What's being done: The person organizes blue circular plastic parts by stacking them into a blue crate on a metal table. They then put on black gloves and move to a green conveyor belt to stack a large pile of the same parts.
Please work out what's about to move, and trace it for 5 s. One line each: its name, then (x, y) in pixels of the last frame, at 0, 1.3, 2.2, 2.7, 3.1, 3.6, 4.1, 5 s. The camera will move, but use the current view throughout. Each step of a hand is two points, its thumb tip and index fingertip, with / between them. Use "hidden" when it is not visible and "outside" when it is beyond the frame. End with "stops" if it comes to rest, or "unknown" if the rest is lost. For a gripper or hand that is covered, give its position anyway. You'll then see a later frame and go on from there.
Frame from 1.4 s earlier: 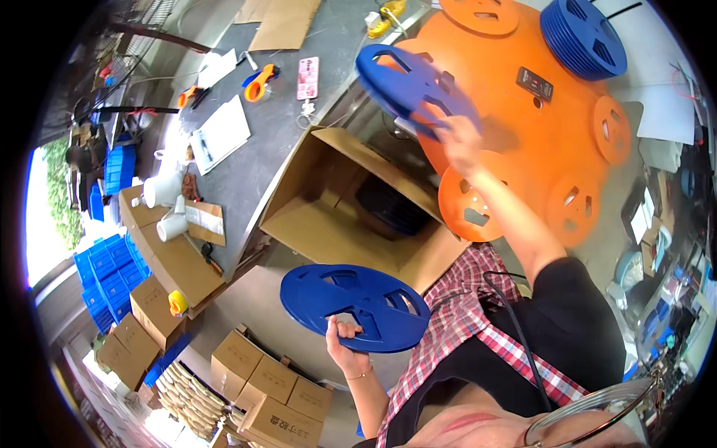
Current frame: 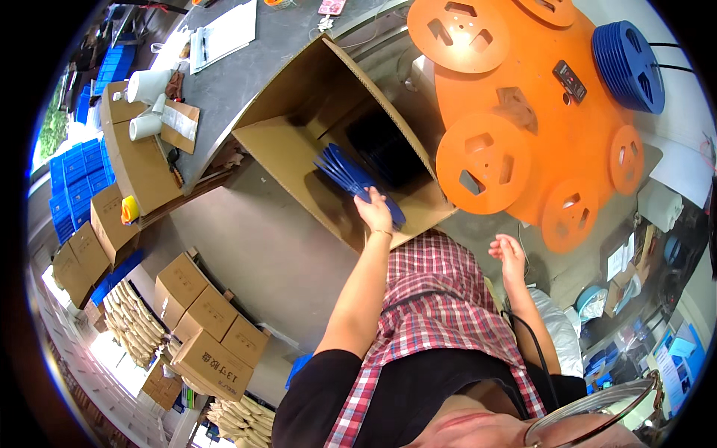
right hand: (504, 239)/(497, 237) (484, 325)/(479, 324) (615, 288)/(613, 280) unknown

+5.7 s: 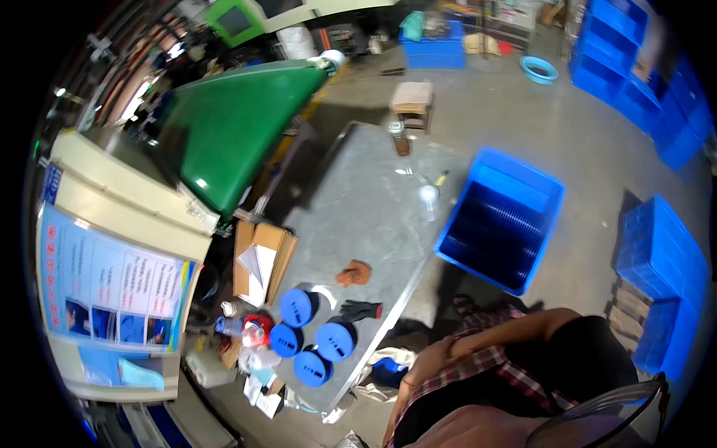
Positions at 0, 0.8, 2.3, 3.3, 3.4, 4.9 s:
small blue plastic reel: (334, 342) (334, 342) (303, 342) (354, 366) (354, 367) (386, 344)
left hand: (464, 354)/(453, 341) (409, 369)/(392, 355) (304, 379)/(314, 366) (337, 383)/(339, 370) (340, 385)/(341, 372) (375, 364)/(376, 354)
right hand: (429, 376)/(423, 373) (415, 389)/(411, 387) (320, 359)/(317, 355) (369, 332)/(365, 326) (375, 321)/(372, 313) (406, 305)/(405, 301)

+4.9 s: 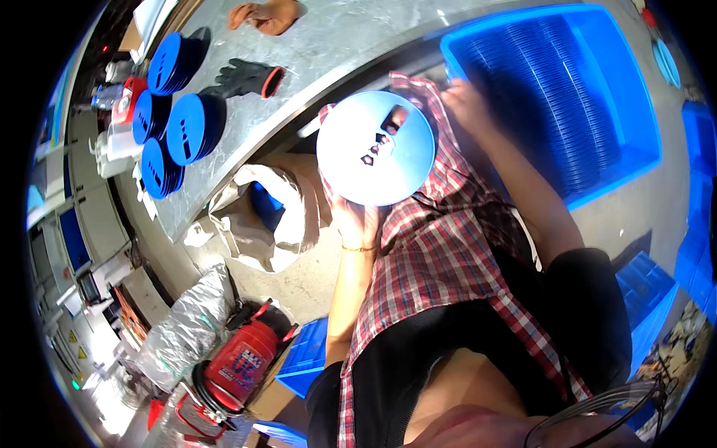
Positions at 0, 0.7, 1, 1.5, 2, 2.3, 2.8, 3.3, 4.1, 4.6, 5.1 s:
small blue plastic reel: (375, 148) outside outside outside outside stops
small blue plastic reel: (154, 169) (154, 169) (154, 169) (154, 169) (154, 169) (151, 165) (144, 158) (361, 131) (367, 115) (366, 117) (350, 138)
left hand: (339, 183)/(346, 164) (395, 251)/(400, 255) (407, 245)/(412, 248) (373, 190)/(375, 191) (169, 191)/(160, 189) (171, 174)/(163, 176) (165, 175)/(163, 180) (319, 112)/(318, 103) (313, 119)/(332, 119) (312, 117)/(331, 123) (298, 111)/(328, 111)
right hand: (441, 92)/(441, 86) (422, 7)/outside (430, 20)/(422, 3) (420, 18)/(415, 6) (169, 153)/(150, 165) (90, 311)/(73, 302) (266, 166)/(260, 133) (372, 82)/(364, 90) (392, 95)/(405, 87) (395, 87)/(403, 89) (397, 129)/(385, 119)

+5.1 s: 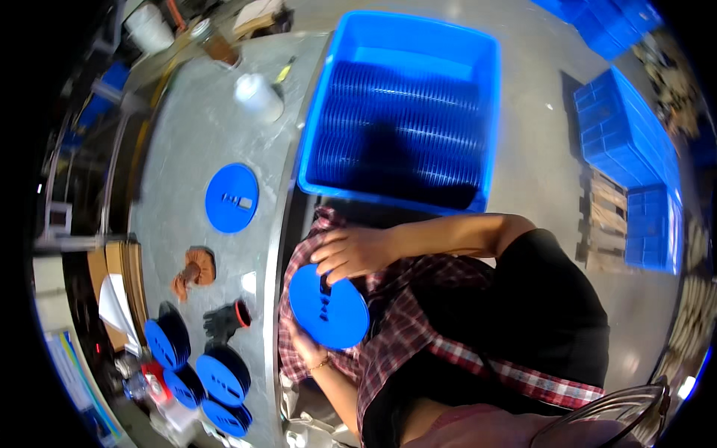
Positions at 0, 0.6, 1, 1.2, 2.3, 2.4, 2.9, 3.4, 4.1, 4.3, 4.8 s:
small blue plastic reel: (232, 198) (232, 198) (232, 198) (232, 198) (390, 130) (461, 106) (502, 99) (493, 107) hidden hidden hidden
small blue plastic reel: (328, 306) (502, 104) (497, 95) (492, 105) hidden hidden hidden hidden hidden hidden hidden
left hand: (285, 316)/(302, 297) (291, 318)/(300, 307) (293, 322)/(300, 311) (292, 322)/(300, 311) (331, 320)/(328, 316) (329, 319)/(326, 315) (325, 321)/(322, 317) (326, 319)/(323, 315) (330, 320)/(326, 316) (328, 320)/(323, 317) (336, 320)/(333, 316)
right hand: (346, 278)/(333, 281) (517, 98)/(520, 94) (507, 91)/(513, 88) (495, 100)/(501, 102) (412, 125)/(405, 134) (497, 105)/(482, 114) (517, 89)/(506, 98) (503, 94)/(496, 103) (498, 119)/(496, 121) (503, 126)/(500, 127) (334, 190)/(329, 188)

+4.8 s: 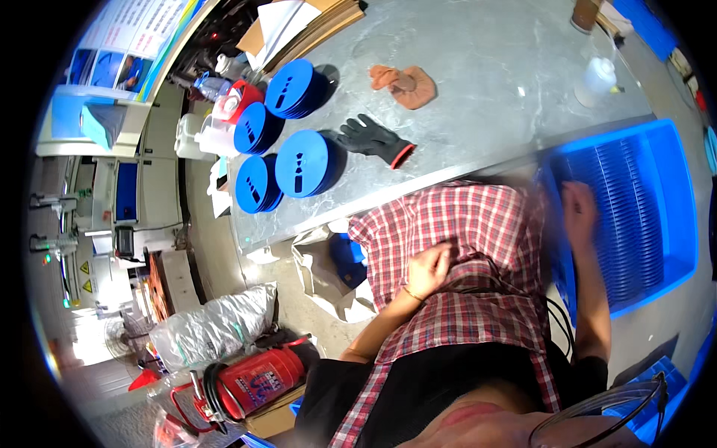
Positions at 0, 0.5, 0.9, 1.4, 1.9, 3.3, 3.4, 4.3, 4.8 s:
small blue plastic reel: (301, 164) (302, 164) (309, 181) (670, 287) (661, 298) (645, 283) hidden hidden hidden
left hand: (447, 251)/(448, 245) (433, 249)/(435, 250) (423, 240)/(427, 237) (438, 239)/(438, 234) (435, 237)/(434, 233) (434, 240)/(432, 235) (435, 238)/(433, 234) (329, 224)/(323, 217) (290, 187)/(298, 181)
right hand: (567, 196)/(566, 189) (308, 187)/(301, 172) (336, 176)/(337, 168) (674, 308)/(681, 308) (668, 304)/(678, 300) (644, 280)/(653, 277) (641, 287)/(648, 284) (500, 193)/(494, 185) (339, 135)/(344, 131)

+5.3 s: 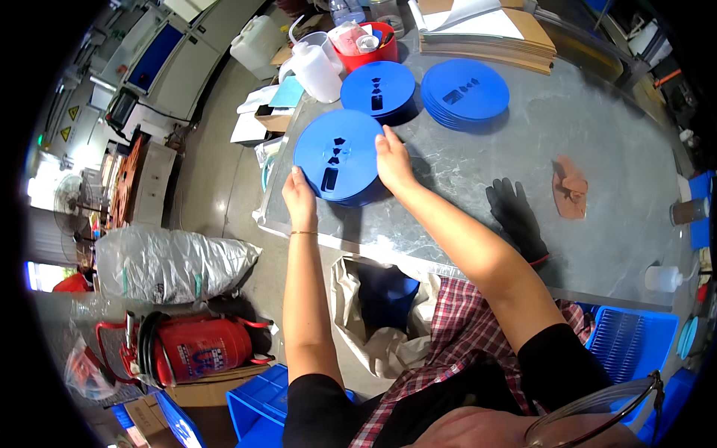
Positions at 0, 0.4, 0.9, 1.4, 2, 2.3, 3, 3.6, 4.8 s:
stack of small blue reels: (339, 155) (332, 157) (433, 213) (589, 256) (596, 257) (597, 272) (628, 379) (636, 355) (629, 337)
stack of small blue reels: (348, 171) (349, 176) (432, 193) (585, 242) (597, 234) (602, 227) (643, 354) (649, 330) (638, 317)
left hand: (294, 168)/(309, 174) (293, 152)/(311, 151) (385, 210)/(393, 199) (582, 241)/(580, 240) (598, 233)/(588, 227) (586, 295)/(592, 239) (622, 384)/(649, 353) (635, 365)/(659, 330) (569, 335)/(582, 323)
right hand: (379, 135)/(385, 126) (375, 115)/(357, 119) (503, 178)/(463, 171) (621, 248)/(605, 237) (638, 247)/(618, 232) (630, 252)/(625, 232) (644, 363)/(644, 357) (645, 348)/(643, 343) (648, 317)/(652, 312)

